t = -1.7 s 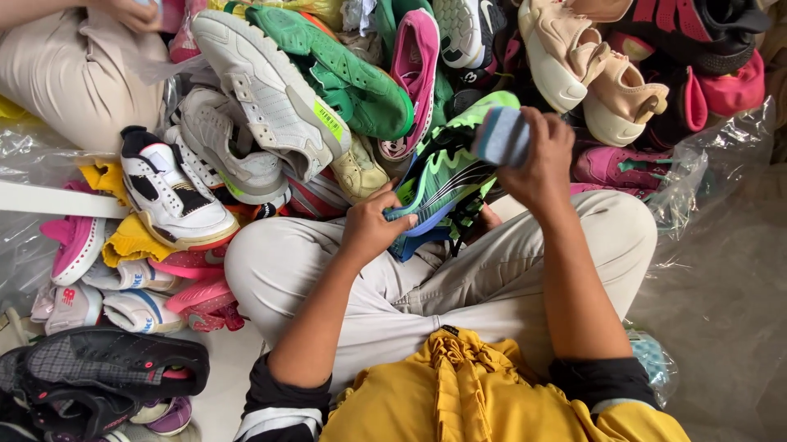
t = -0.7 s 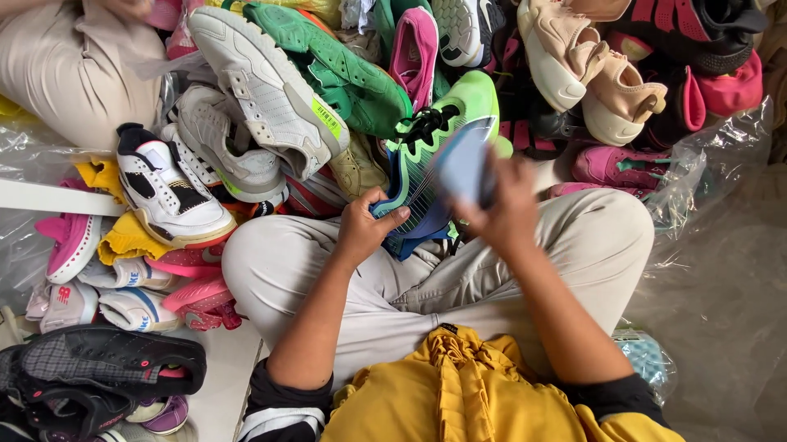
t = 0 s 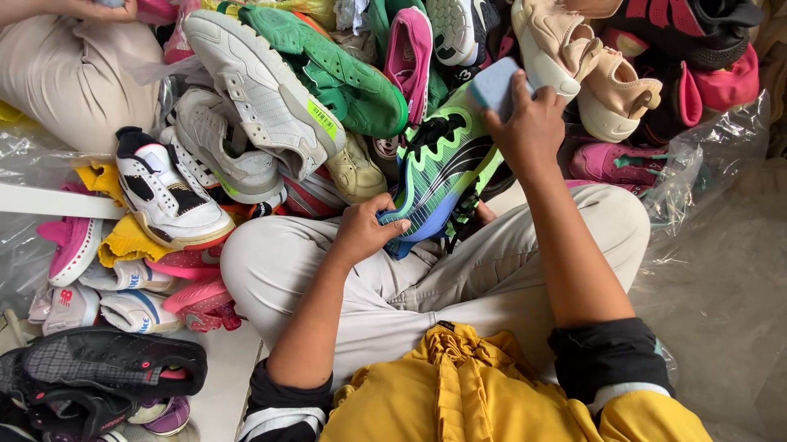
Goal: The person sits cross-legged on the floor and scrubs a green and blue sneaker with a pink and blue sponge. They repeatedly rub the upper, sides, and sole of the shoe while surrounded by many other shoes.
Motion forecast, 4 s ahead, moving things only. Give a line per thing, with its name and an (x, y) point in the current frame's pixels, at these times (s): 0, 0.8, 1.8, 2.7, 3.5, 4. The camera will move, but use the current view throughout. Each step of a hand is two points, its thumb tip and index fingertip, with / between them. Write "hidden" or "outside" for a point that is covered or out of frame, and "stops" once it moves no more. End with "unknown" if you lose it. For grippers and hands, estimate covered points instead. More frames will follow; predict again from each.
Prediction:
green and blue sneaker: (443, 166) (458, 178) (451, 164) (443, 172) (438, 156) (438, 170)
pink and blue sponge: (497, 88) (441, 168) (407, 184) (523, 112) (415, 197) (513, 147)
left hand: (408, 225)/(391, 216) (428, 228)/(442, 217) (415, 217)/(420, 204) (396, 213)/(392, 177) (401, 208)/(387, 185) (405, 189)/(398, 202)
right hand: (485, 112)/(522, 69) (433, 204)/(462, 157) (405, 213)/(412, 170) (511, 124)/(545, 101) (412, 220)/(423, 178) (502, 155)/(543, 124)

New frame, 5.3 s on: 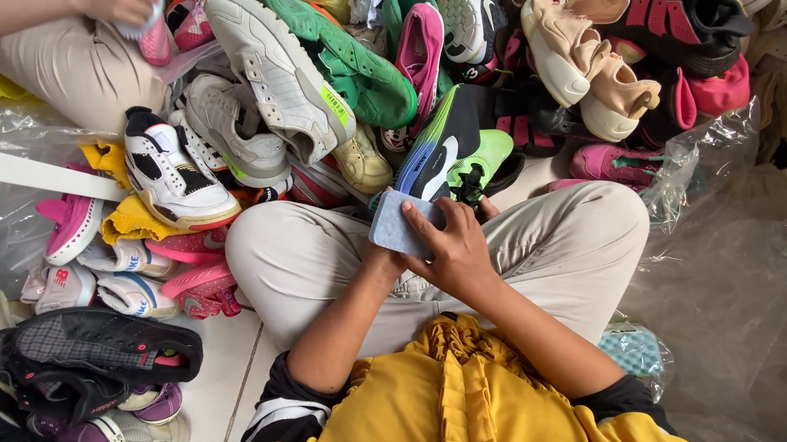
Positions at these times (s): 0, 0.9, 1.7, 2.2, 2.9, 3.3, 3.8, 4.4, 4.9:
green and blue sneaker: (435, 150) (455, 146) (460, 159) (464, 170) (436, 169) (431, 163) (432, 161) (440, 178) (455, 186)
pink and blue sponge: (405, 223) (430, 173) (457, 166) (535, 112) (477, 129) (500, 123) (490, 120) (479, 177) (506, 143)
left hand: (406, 194)/(413, 196) (413, 196)/(398, 182) (419, 222)/(458, 208) (418, 221)/(445, 202) (411, 197)/(398, 172) (407, 190)/(389, 168) (403, 189)/(385, 169) (437, 223)/(455, 222) (445, 224)/(454, 223)
right hand: (400, 248)/(405, 204) (426, 201)/(432, 159) (454, 196)/(457, 151) (531, 129)/(556, 105) (469, 149)/(487, 117) (488, 152)/(524, 114) (483, 140)/(506, 109) (470, 210)/(501, 172) (500, 166)/(523, 144)

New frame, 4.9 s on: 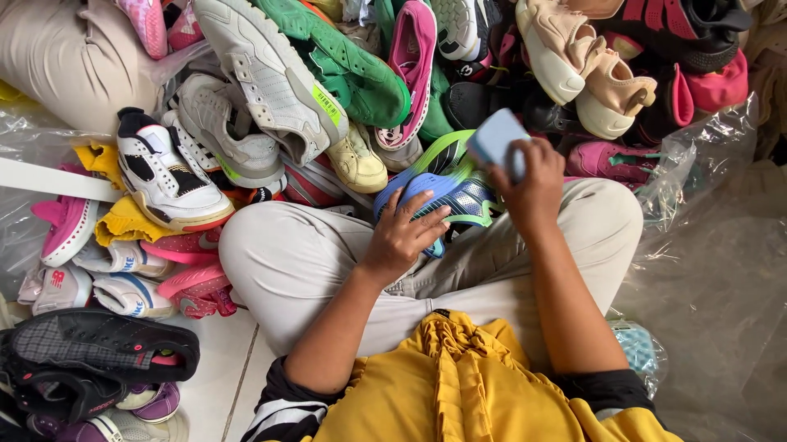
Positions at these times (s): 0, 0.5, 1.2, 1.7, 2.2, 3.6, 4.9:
green and blue sneaker: (448, 187) (431, 158) (428, 160) (441, 184) (444, 184) (436, 160) (421, 166)
pink and blue sponge: (499, 142) (527, 136) (485, 136) (484, 139) (489, 134) (498, 143) (484, 142)
left hand: (438, 225)/(447, 224) (396, 194)/(380, 170) (397, 195)/(382, 171) (415, 219)/(435, 213) (435, 223)/(444, 220) (398, 203)/(394, 182) (383, 195)/(370, 178)
right hand: (493, 165)/(516, 143) (513, 160)/(549, 135) (478, 159)/(500, 127) (476, 170)/(508, 129) (487, 154)/(505, 125) (490, 138)/(507, 125) (481, 167)/(505, 132)

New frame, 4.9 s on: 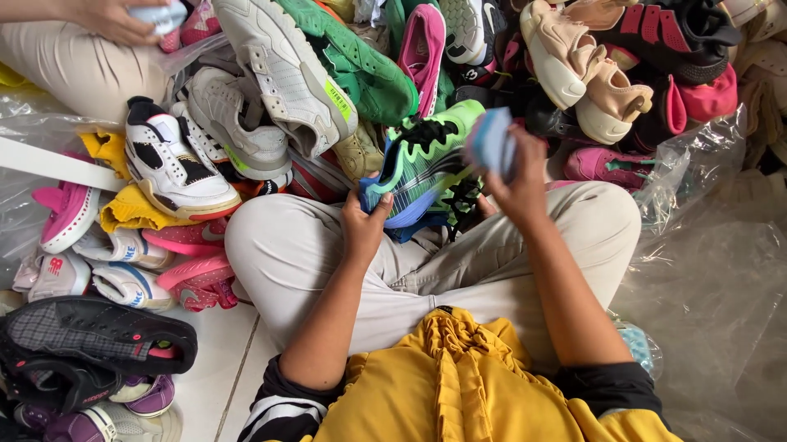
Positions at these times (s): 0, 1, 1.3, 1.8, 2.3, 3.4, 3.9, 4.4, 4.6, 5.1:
green and blue sneaker: (428, 165) (438, 182) (440, 175) (449, 175) (451, 182) (427, 161) (424, 180) (428, 167) (411, 185) (434, 186)
pink and blue sponge: (491, 142) (486, 127) (498, 125) (431, 179) (518, 125) (485, 142) (458, 154) (522, 131) (443, 173) (495, 137)
left hand: (390, 191)/(377, 175) (405, 208)/(414, 199) (405, 211)/(420, 207) (429, 218)/(438, 221) (432, 219)/(435, 219) (423, 208)/(388, 166) (415, 206)/(392, 172) (386, 196)/(370, 176) (386, 201)/(373, 178) (405, 219)/(402, 191)
right hand: (487, 167)/(511, 133) (479, 153)/(504, 112) (492, 141)/(515, 116) (430, 206)/(436, 168) (518, 143)/(534, 117) (477, 169)/(510, 130) (458, 175)/(473, 139) (509, 153)/(544, 121) (444, 200)/(457, 160) (489, 147)/(509, 132)

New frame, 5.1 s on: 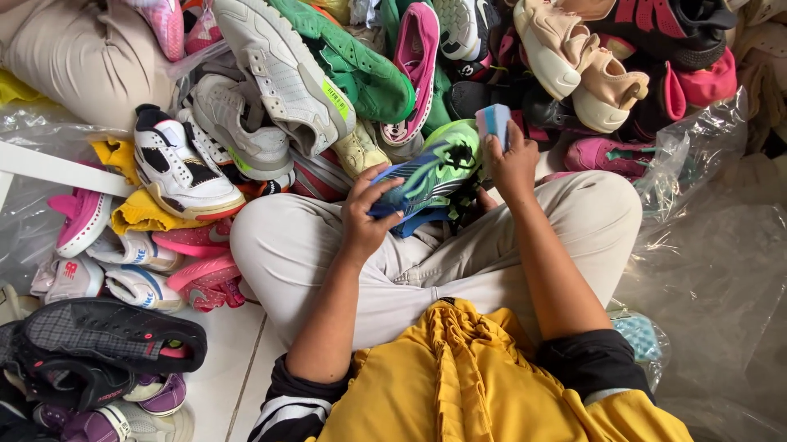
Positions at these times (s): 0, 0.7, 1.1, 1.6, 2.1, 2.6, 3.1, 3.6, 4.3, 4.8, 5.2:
green and blue sneaker: (433, 174) (453, 168) (444, 181) (431, 157) (427, 158) (436, 151) (435, 170) (432, 159) (421, 172) (451, 195) (460, 178)
pink and blue sponge: (494, 128) (442, 174) (513, 136) (411, 208) (486, 139) (413, 207) (491, 150) (426, 186) (527, 139) (517, 118) (443, 200)
left hand: (406, 209)/(402, 180) (403, 228)/(431, 222) (405, 220)/(423, 208) (389, 192)/(367, 171) (406, 194)/(378, 158) (386, 182)/(394, 198) (404, 198)/(399, 171) (393, 192)/(390, 183) (366, 187)/(369, 189) (431, 251)/(445, 239) (431, 249)/(443, 245)
right hand: (489, 138)/(509, 122) (444, 201)/(456, 163) (503, 155)/(531, 134) (415, 234)/(419, 193) (481, 160)/(503, 133) (411, 231)/(424, 193) (488, 176)/(509, 143) (427, 213)/(441, 172) (564, 126)/(518, 131) (559, 111)/(505, 115) (449, 230)/(446, 186)

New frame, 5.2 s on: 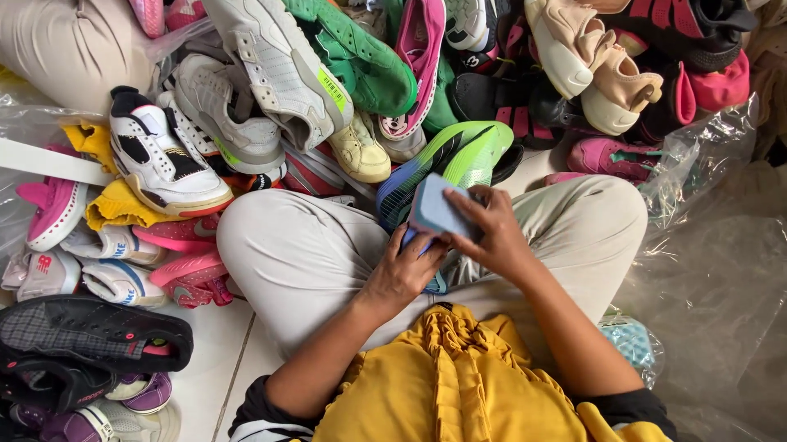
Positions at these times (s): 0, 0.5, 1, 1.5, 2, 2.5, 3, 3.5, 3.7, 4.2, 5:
green and blue sneaker: (462, 184) (453, 203) (453, 204) (451, 201) (439, 200) (412, 184) (411, 184) (437, 178) (448, 193) (444, 193) (444, 201)
pink and blue sponge: (444, 207) (510, 134) (481, 143) (519, 133) (492, 136) (473, 163) (470, 152) (443, 236) (435, 229) (436, 219) (559, 154)
left hand: (429, 258)/(442, 254) (426, 261)/(442, 252) (426, 262)/(445, 252) (417, 259)/(437, 247) (412, 259)/(434, 242) (390, 226)/(364, 188) (393, 226)/(368, 191) (365, 210)/(392, 216) (381, 218)/(401, 223) (380, 216)/(406, 220) (407, 235)/(401, 226)
right hand: (449, 239)/(448, 192) (500, 157)/(527, 119) (477, 172)/(500, 133) (513, 166)/(540, 130) (486, 165)/(505, 126) (464, 190)/(495, 148) (465, 172)/(489, 141) (481, 232)/(450, 220) (476, 198)/(464, 194) (443, 223)/(446, 202) (535, 173)/(596, 136)

